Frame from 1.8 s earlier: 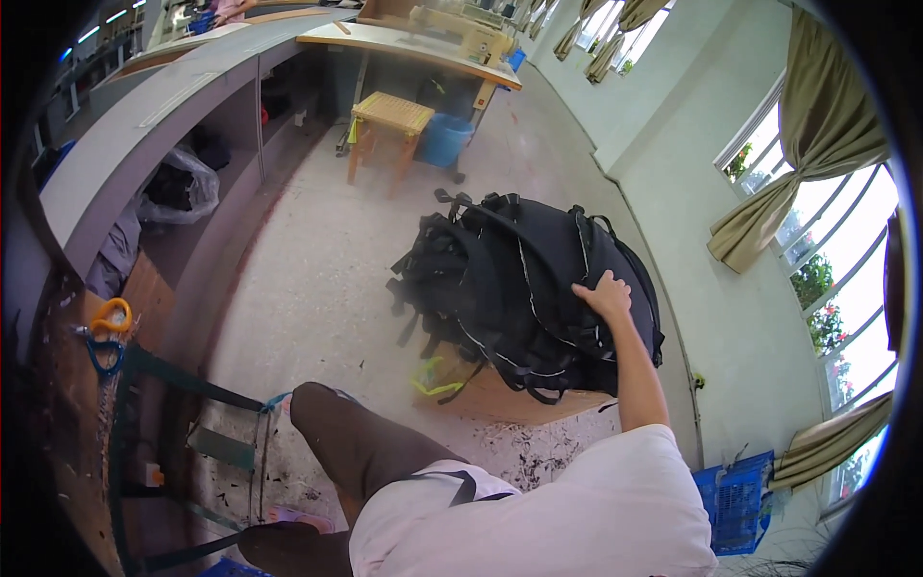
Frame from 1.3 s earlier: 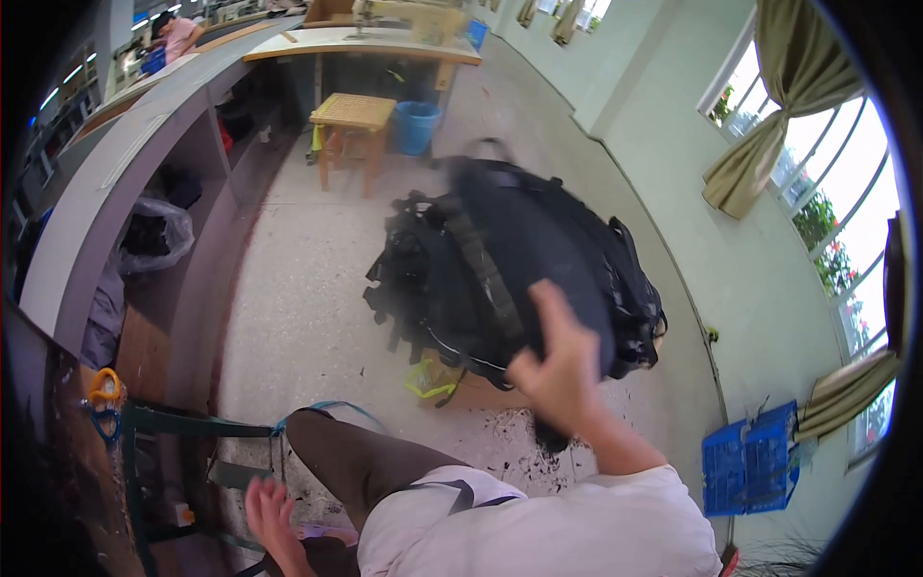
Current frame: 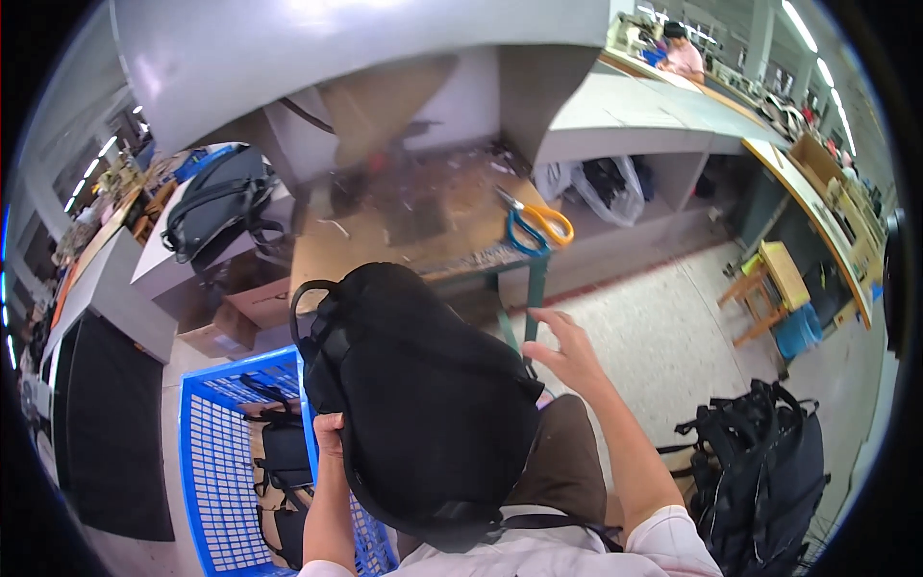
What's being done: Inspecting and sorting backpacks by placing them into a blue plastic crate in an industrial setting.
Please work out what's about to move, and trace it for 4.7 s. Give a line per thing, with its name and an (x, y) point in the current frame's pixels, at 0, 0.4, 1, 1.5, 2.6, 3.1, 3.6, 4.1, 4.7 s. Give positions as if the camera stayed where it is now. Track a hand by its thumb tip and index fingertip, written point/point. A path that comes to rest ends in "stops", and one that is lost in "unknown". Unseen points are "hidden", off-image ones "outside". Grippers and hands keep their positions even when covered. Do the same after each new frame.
black backpack panel with beige lining: (418, 404) (374, 354) (367, 323) (357, 362) (321, 274) (338, 311) (321, 375) (309, 426) (357, 323)
left hand: (340, 419)/(347, 409) (292, 333)/(291, 319) (291, 282)/(289, 273) (290, 384)/(288, 363) (291, 224)/(296, 198) (301, 286)/(295, 260) (236, 476)/(236, 472) (224, 436)/(203, 427) (269, 337)/(274, 331)
right hand: (520, 359)/(526, 326) (416, 319)/(415, 308) (412, 290)/(417, 284) (408, 402)/(411, 392) (400, 249)/(396, 261) (412, 292)/(410, 294) (262, 537)/(242, 482) (394, 417)/(363, 397) (453, 316)/(447, 308)

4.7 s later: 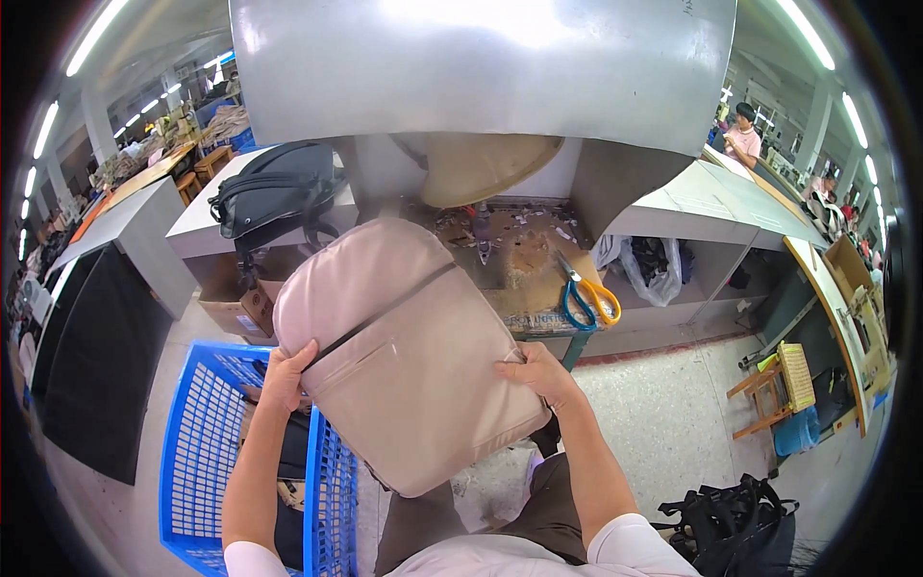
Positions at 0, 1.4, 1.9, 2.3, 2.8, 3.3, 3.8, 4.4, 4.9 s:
black backpack panel with beige lining: (404, 353) (433, 347) (376, 454) (250, 475) (310, 410) (386, 348) (401, 342) (414, 344) (427, 351)
left hand: (312, 343)/(316, 338) (325, 338)/(325, 337) (301, 452)/(297, 427) (189, 517)/(166, 503) (235, 470)/(248, 444) (307, 403)/(317, 382) unknown
right hand: (497, 370)/(491, 360) (502, 354)/(507, 355) (340, 421)/(339, 404) (378, 547)/(381, 536) (427, 448)/(421, 427) (499, 381)/(497, 363) (516, 366)/(513, 347) (524, 361)/(522, 343) (541, 367)/(540, 352)

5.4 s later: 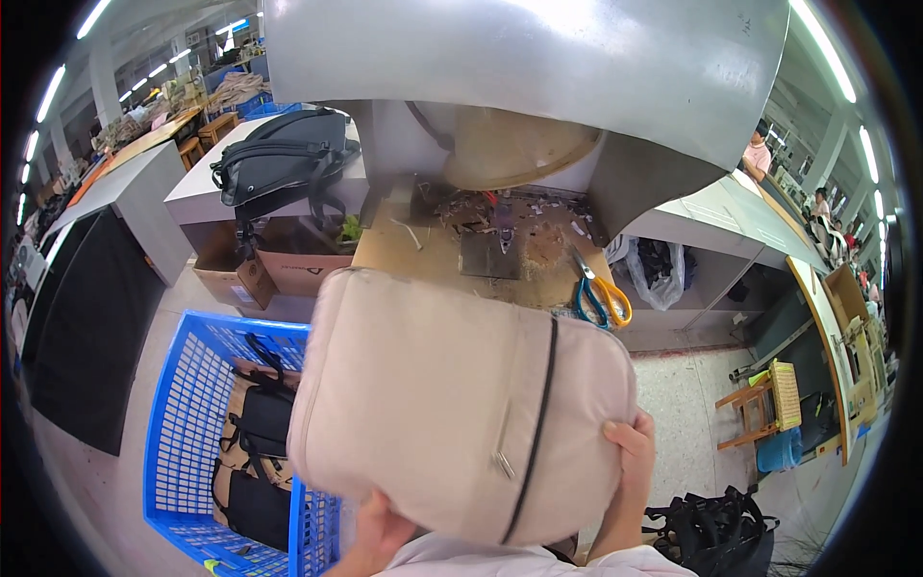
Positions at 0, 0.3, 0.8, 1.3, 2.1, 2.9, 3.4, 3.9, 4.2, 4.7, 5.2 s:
black backpack panel with beige lining: (459, 411) (438, 386) (447, 352) (455, 344) (456, 345) (463, 346) (330, 436) (178, 498) hidden hidden hidden
black backpack panel with beige lining: (728, 541) (728, 541) (728, 541) (728, 541) (728, 541) (728, 541) (728, 541) (728, 541) (728, 541) (728, 541) (739, 564)
left hand: (376, 488)/(397, 459) (358, 463)/(374, 435) (372, 408)/(386, 388) (381, 401)/(394, 379) (387, 401)/(399, 382) (396, 409)/(406, 387) (288, 498)/(284, 476) (161, 497)/(161, 502) (236, 446)/(233, 434) outside outside
right hand: (604, 426)/(599, 405) (580, 401)/(577, 381) (571, 366)/(569, 352) (577, 358)/(575, 343) (576, 355)/(572, 339) (587, 359)/(584, 344) (491, 415)/(485, 399) (520, 452)/(516, 454) (572, 497)/(570, 495) unknown

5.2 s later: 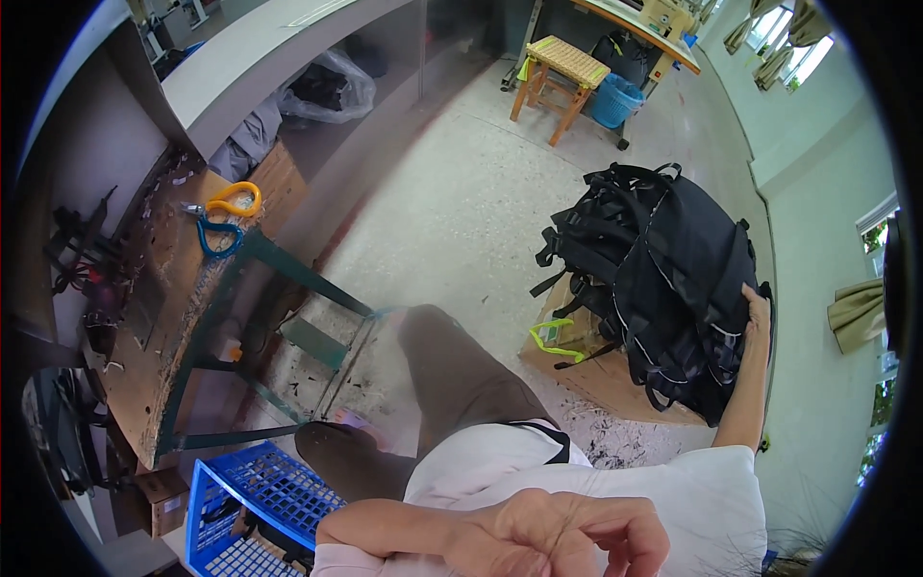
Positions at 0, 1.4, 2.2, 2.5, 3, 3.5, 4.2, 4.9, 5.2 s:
black backpack panel with beige lining: (689, 274) (213, 428) (185, 422) (183, 415) (215, 421) (232, 395) (223, 473) (228, 399) (232, 394)
left hand: outside (172, 545)/(168, 535) (131, 525)/(127, 518) (129, 521)/(127, 512) (153, 522)/(149, 511) (156, 499)/(150, 489) (196, 573)/(176, 563) (157, 469)/(155, 460) (160, 461)/(159, 452)
right hand: (741, 283)/(737, 290) (202, 367)/(199, 363) (187, 343)/(184, 343) (189, 337)/(187, 338) (243, 339)/(247, 343) (313, 350)/(301, 341) (254, 456)/(225, 415) (251, 393)/(252, 384) (266, 389)/(268, 378)

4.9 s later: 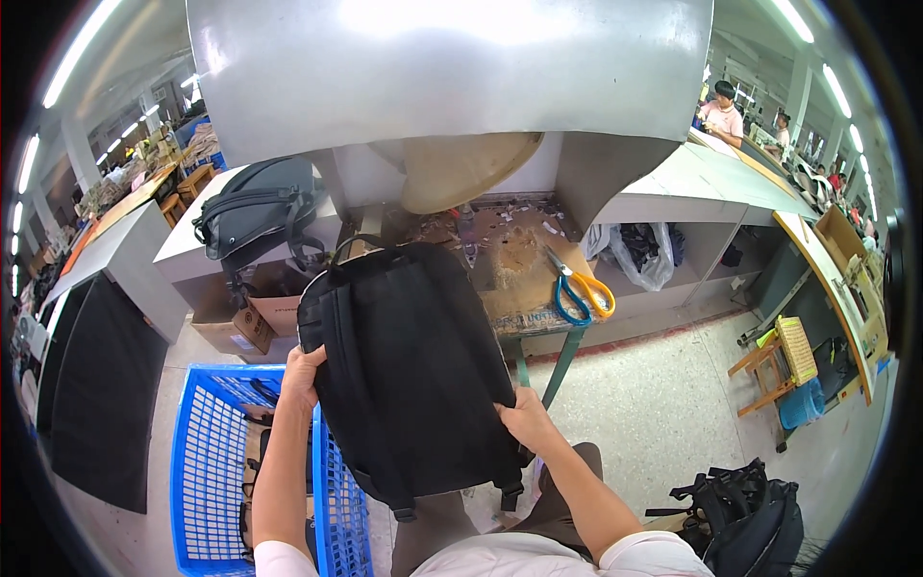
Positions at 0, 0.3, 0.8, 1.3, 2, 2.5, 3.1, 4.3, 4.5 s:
black backpack panel with beige lining: (411, 372) (418, 374) (326, 454) (288, 458) (427, 378) (441, 376) (444, 374) (267, 520) (255, 501)
left hand: (330, 346)/(332, 338) (340, 345)/(343, 339) (254, 456)/(238, 422) (247, 463)/(212, 436) (328, 336)/(319, 328) (347, 332)/(336, 320) (349, 327)/(342, 317) (191, 514)/(186, 494) (171, 529)/(166, 509)
right hand: (484, 402)/(484, 397) (493, 410)/(495, 405) (465, 442)/(468, 422) (397, 494)/(381, 466) (518, 352)/(509, 350) (531, 359)/(523, 356) (534, 355)/(527, 354) (428, 503)/(431, 486) (415, 573)/(395, 546)

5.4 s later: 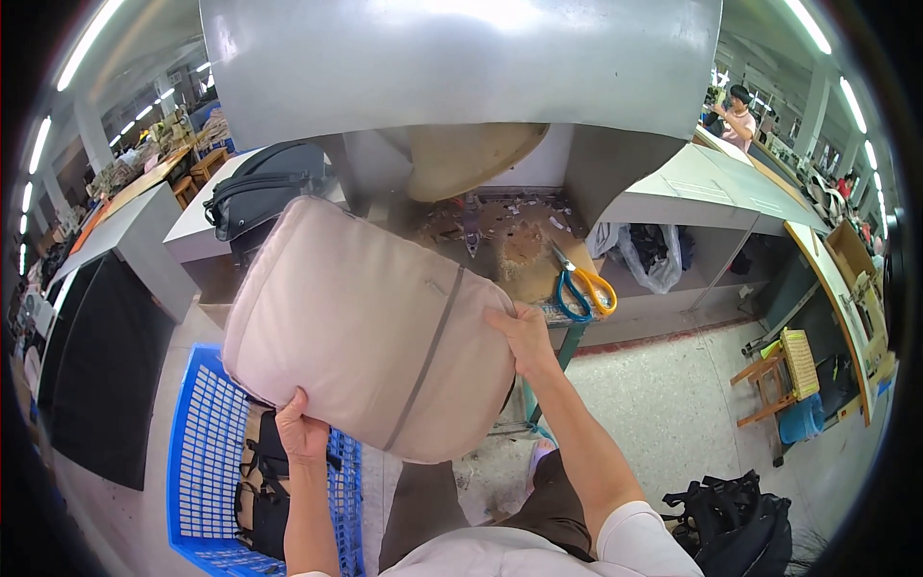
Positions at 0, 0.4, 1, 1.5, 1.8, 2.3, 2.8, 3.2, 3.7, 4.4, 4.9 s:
black backpack panel with beige lining: (372, 332) (375, 324) (380, 332) (369, 343) (342, 383) (223, 520) hidden hidden hidden hidden hidden
black backpack panel with beige lining: hidden hidden hidden hidden hidden hidden (724, 559) (734, 574) outside (523, 529) (429, 548)
left hand: (299, 391)/(294, 367) (309, 380)/(305, 358) (313, 389)/(307, 366) (311, 400)/(306, 379) (317, 439)/(313, 415) (198, 526)/(187, 520) (235, 465)/(226, 463) (335, 454)/(316, 436) (362, 448)/(357, 436) (493, 416)/(505, 439) (461, 510)/(458, 488)
right hand: (489, 315)/(485, 313) (495, 304)/(492, 304) (497, 308)/(495, 305) (493, 326)/(490, 321) (475, 355)/(473, 343) (442, 426)/(439, 424) (566, 481)/(565, 477) outside outside outside/(552, 558) outside/(441, 571)

